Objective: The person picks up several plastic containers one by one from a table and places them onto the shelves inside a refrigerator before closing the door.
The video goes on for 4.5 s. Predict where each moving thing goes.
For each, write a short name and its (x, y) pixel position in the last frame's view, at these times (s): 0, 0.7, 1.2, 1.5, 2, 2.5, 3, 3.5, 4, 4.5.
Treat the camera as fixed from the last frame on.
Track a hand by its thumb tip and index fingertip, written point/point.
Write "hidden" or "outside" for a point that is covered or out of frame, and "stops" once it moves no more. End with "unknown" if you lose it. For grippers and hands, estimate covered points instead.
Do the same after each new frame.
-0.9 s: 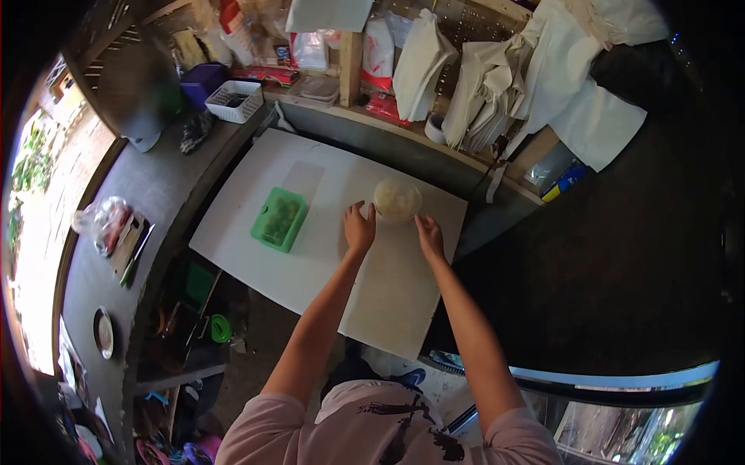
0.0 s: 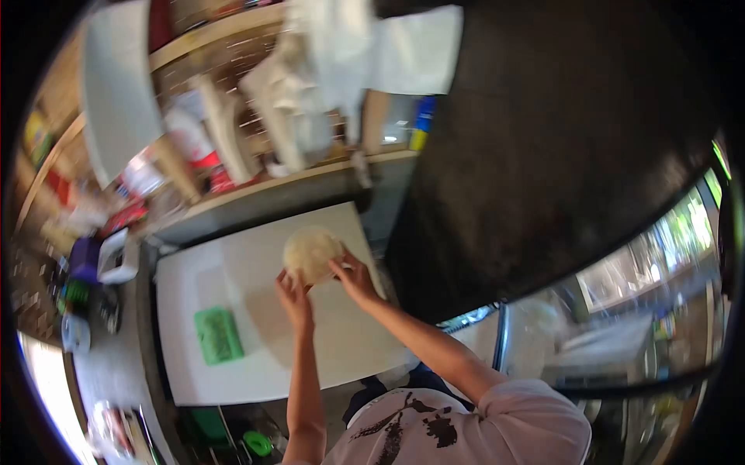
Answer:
round clear plastic container: (314, 255) (548, 321) (616, 233) (602, 199) (589, 193) hidden hidden hidden hidden (599, 196)
green rectangular plastic container: (218, 335) (218, 335) (218, 335) (218, 335) (218, 335) (218, 335) (218, 335) (219, 333) (290, 300) (439, 345)
left hand: (297, 274)/(287, 268) (535, 351)/(513, 303) (608, 268)/(594, 228) (603, 220)/(580, 196) (593, 210)/(564, 187) (463, 327)/(461, 319) (230, 366)/(227, 374) (223, 354)/(218, 362) (273, 329)/(264, 320) (410, 358)/(393, 340)
right hand: (332, 263)/(340, 245) (554, 334)/(557, 311) (626, 233)/(620, 229) (617, 191)/(599, 192) (602, 190)/(587, 183) (547, 334)/(531, 334) (252, 330)/(251, 317) (219, 326)/(224, 306) (310, 301)/(320, 289) (467, 345)/(465, 323)

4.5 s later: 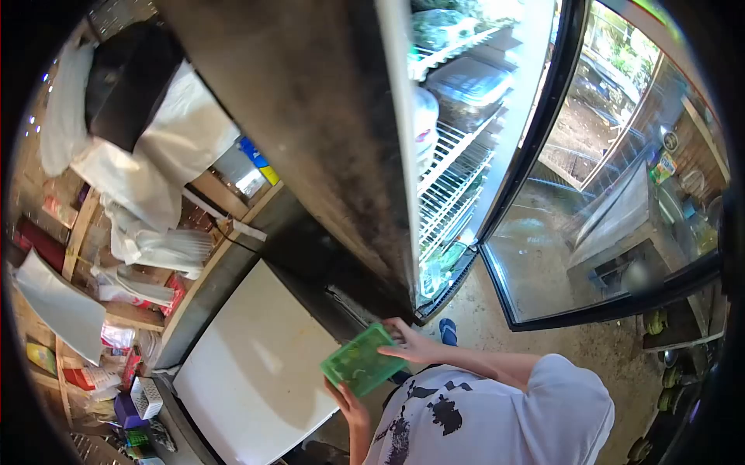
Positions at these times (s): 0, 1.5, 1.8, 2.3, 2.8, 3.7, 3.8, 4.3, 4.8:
green rectangular plastic container: (364, 359) (480, 221) (481, 191) (466, 159) (468, 153) stops
glass refrigerator door: (605, 186) (605, 186) (605, 186) (605, 186) (605, 186) (605, 186) (605, 186) (605, 186) (622, 185)
left hand: (337, 384)/(324, 371) (446, 218)/(442, 219) (487, 204)/(447, 196) (457, 163)/(431, 165) (458, 161)/(445, 163) (467, 177)/(453, 169) (476, 199)/(470, 191) (485, 292)/(482, 288) (473, 323)/(471, 317)
right hand: (381, 353)/(379, 327) (511, 204)/(504, 199) (504, 185)/(499, 181) (484, 158)/(488, 145) (476, 145)/(486, 137) (503, 145)/(501, 143) (516, 167)/(512, 163) (587, 342)/(583, 338) (639, 321)/(635, 297)

